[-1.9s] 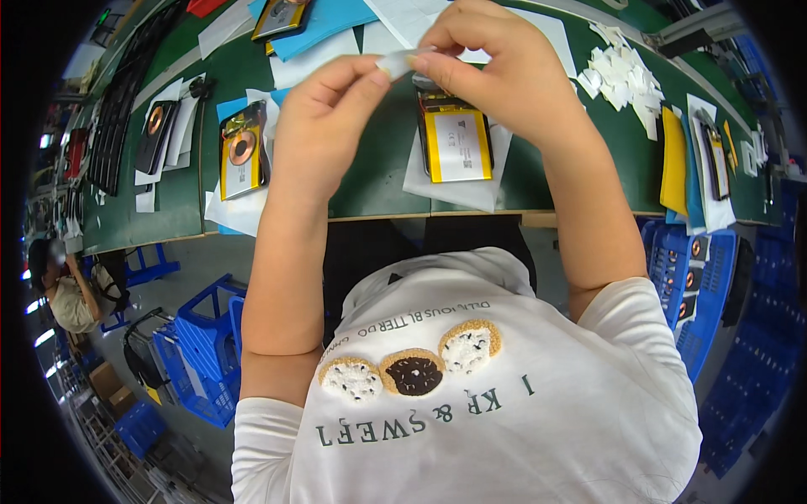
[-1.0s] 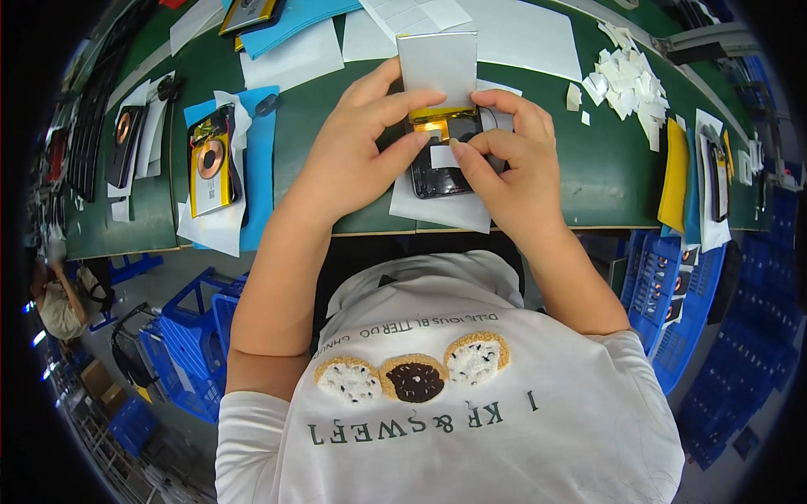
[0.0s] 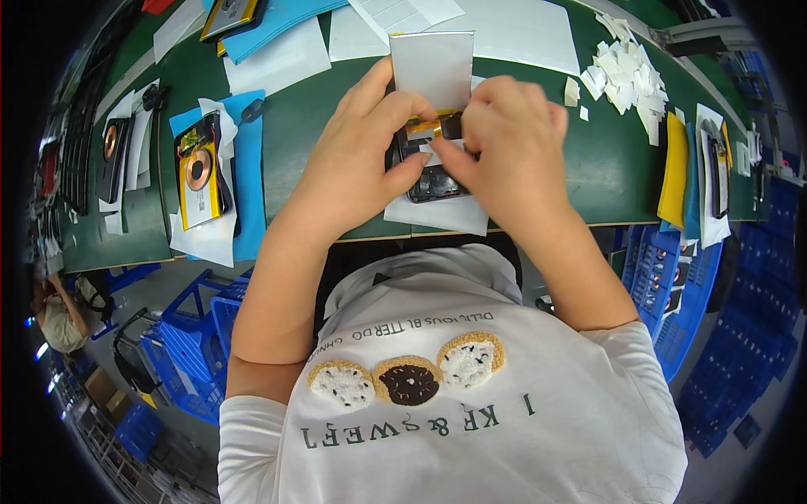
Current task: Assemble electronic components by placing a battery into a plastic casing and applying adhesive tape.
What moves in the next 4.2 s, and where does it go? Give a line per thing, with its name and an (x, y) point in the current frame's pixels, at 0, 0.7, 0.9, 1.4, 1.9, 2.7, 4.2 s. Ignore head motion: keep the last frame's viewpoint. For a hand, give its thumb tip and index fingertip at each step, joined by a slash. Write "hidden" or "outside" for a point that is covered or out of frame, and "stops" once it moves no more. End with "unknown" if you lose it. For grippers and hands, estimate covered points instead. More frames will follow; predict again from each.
yellow-edged silver battery: (432, 73) (423, 82) (428, 83) (422, 82) (427, 79) (398, 133) (436, 125)
black plastic casing: (436, 166) (422, 168) (422, 168) (422, 168) (422, 168) (422, 168) (435, 142)
left hand: (417, 159)/(427, 118) (398, 137)/(409, 107) (400, 137)/(409, 113) (396, 137)/(402, 124) (394, 135)/(406, 125) (367, 172)/(388, 158) (416, 205)/(396, 72)
right hand: (455, 143)/(476, 138) (449, 182)/(447, 163) (440, 171)/(445, 165) (435, 170)/(438, 167) (439, 171)/(441, 166) (473, 130)/(471, 65) (462, 145)/(448, 110)

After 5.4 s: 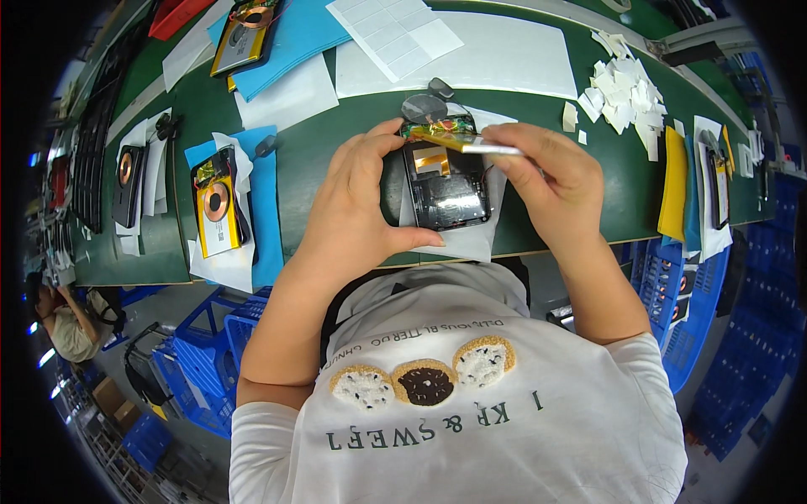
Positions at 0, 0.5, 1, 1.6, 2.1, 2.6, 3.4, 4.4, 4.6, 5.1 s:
yellow-edged silver battery: (473, 144) (466, 123) (446, 175) (445, 176) (445, 178) (445, 180) (440, 178) (446, 171) (443, 177) (453, 183)
left hand: (427, 238)/(400, 136) (429, 235)/(404, 136) (425, 231)/(408, 132) (427, 230)/(409, 135) (427, 229)/(410, 135) (427, 233)/(417, 135) (428, 225)/(417, 133) (441, 234)/(449, 195) (441, 232)/(450, 205) (449, 236)/(454, 212)
right hand: (493, 160)/(490, 133) (490, 141)/(489, 117) (473, 220)/(458, 189) (468, 223)/(459, 188) (464, 226)/(455, 188) (463, 209)/(450, 167) (447, 205)/(435, 187) (499, 206)/(479, 192) (489, 205)/(474, 193) (435, 156)/(431, 146)

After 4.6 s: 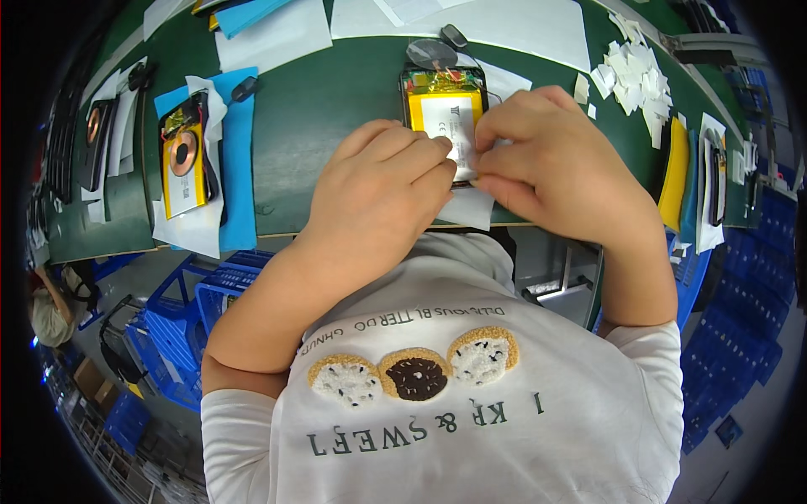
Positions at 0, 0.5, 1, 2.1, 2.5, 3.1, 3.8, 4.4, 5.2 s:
yellow-edged silver battery: (446, 134) (458, 141) (463, 144) (461, 141) (457, 133) (460, 133) (466, 135) stops
black plastic casing: (445, 125) (456, 131) (461, 133) (460, 130) (455, 124) (459, 124) (465, 125) (460, 128) (453, 137)
white protective sheet: (468, 205) (468, 205) (468, 205) (468, 205) (468, 205) (468, 205) (468, 205) (468, 205) (441, 83)
left hand: (438, 197)/(452, 166) (446, 203)/(456, 175) (451, 207)/(458, 180) (449, 199)/(456, 174) (444, 197)/(455, 167) (448, 196)/(456, 171) (456, 197)/(465, 169) (437, 199)/(457, 169) (473, 198)/(479, 164)
right hand: (498, 171)/(482, 155) (438, 108)/(434, 96) (461, 107)/(447, 101) (479, 94)/(454, 82) (517, 127)/(496, 105) (493, 84)/(494, 76) (508, 112)/(501, 91) (502, 113)/(513, 101) (473, 100)/(488, 93)

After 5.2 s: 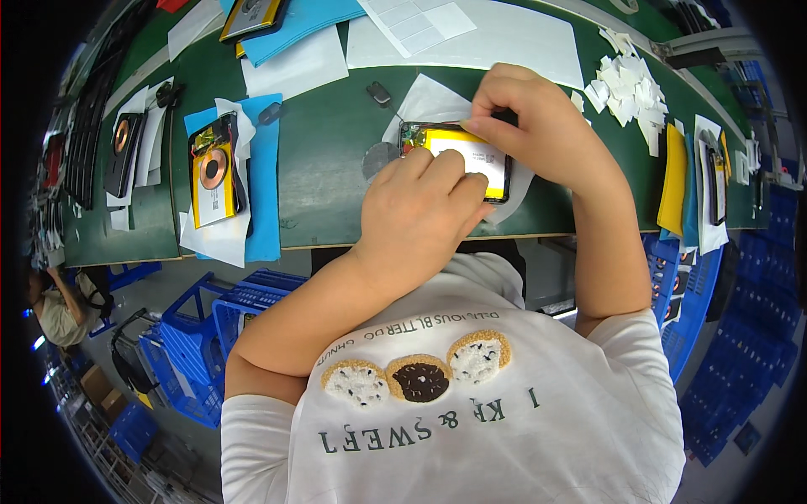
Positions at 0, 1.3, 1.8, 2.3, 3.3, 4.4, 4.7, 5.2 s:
yellow-edged silver battery: (464, 164) (465, 161) (474, 165) (481, 168) (486, 165) (482, 166) (483, 169) (484, 173)
black plastic casing: (455, 161) (457, 159) (470, 165) (479, 168) (484, 165) (479, 166) stops
left hand: (476, 217)/(479, 185) (432, 168)/(432, 133) (459, 168)/(465, 136) (459, 170)/(468, 138) (465, 169)/(471, 135) (460, 169)/(471, 140) stops
right hand: (472, 126)/(485, 119) (494, 142)/(497, 132) (511, 140)/(507, 128) (504, 148)/(501, 138) (507, 130)/(506, 125) (501, 138)/(493, 127) (501, 135)/(495, 129) (504, 136)/(500, 131)

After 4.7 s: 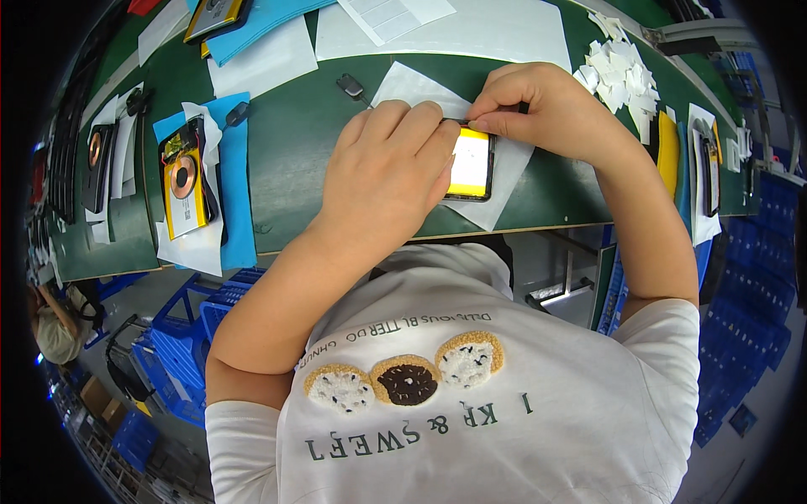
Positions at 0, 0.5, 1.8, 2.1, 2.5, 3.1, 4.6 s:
yellow-edged silver battery: (464, 163) (465, 166) (465, 166) (465, 166) (467, 167) (469, 169) (440, 170)
black plastic casing: (462, 161) (462, 165) (463, 165) (463, 166) (467, 169) (467, 168) (430, 168)
right hand: (483, 125)/(476, 119) (486, 126)/(482, 121) (495, 128)/(492, 127) (492, 131)/(482, 123) (494, 129)/(482, 125) (494, 132)/(484, 123) (442, 139)/(429, 128)

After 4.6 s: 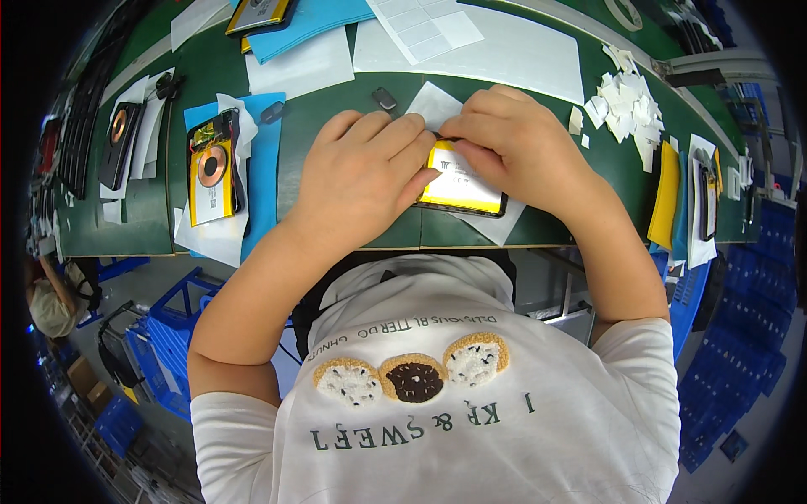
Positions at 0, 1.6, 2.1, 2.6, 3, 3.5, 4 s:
white protective sheet: (440, 111) (499, 221) stops
left hand: (424, 173)/(424, 146) (424, 139)/(420, 131) (425, 139)/(421, 128) (420, 136)/(421, 127) (424, 139)/(420, 128) (421, 138)/(421, 124) (423, 135)/(421, 121)
right hand: (463, 150)/(453, 139) (462, 135)/(458, 129) (463, 138)/(457, 129) (462, 137)/(459, 132) (460, 137)/(456, 130) (461, 130)/(455, 126) (464, 122)/(464, 118)

